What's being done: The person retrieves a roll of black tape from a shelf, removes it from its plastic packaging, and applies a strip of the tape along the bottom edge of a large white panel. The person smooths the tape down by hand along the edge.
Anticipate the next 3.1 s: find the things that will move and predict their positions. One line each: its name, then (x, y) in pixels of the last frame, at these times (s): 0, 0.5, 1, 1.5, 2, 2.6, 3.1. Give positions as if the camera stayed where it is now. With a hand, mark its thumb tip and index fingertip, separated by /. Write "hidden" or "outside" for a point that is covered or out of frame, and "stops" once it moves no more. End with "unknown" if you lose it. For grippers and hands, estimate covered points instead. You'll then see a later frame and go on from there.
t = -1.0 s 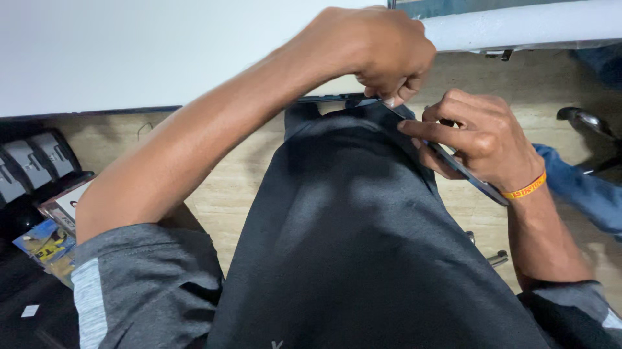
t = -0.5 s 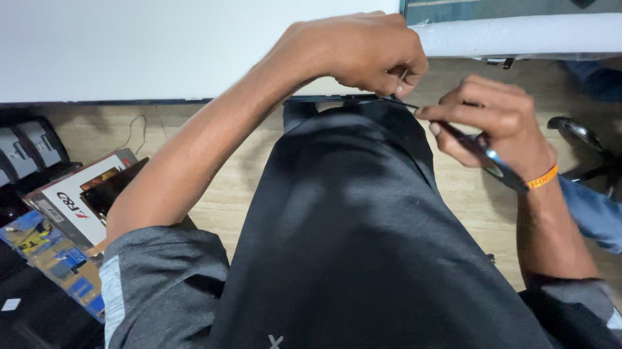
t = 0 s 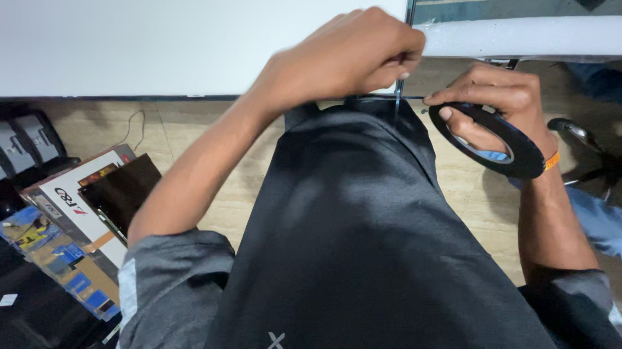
roll of black tape: (486, 140) (493, 135) (489, 132) (481, 117) (456, 101) (440, 82) (420, 69)
left hand: (399, 68)/(400, 62) (372, 111)/(378, 99) (387, 99)/(393, 90) (406, 135)/(407, 120) (433, 84)/(425, 65) (410, 54)/(394, 41) (406, 48)/(401, 47)
right hand: (445, 110)/(435, 100) (455, 105)/(444, 99) (452, 102)/(441, 94) (438, 86)/(433, 77) (443, 90)/(417, 68) outside outside

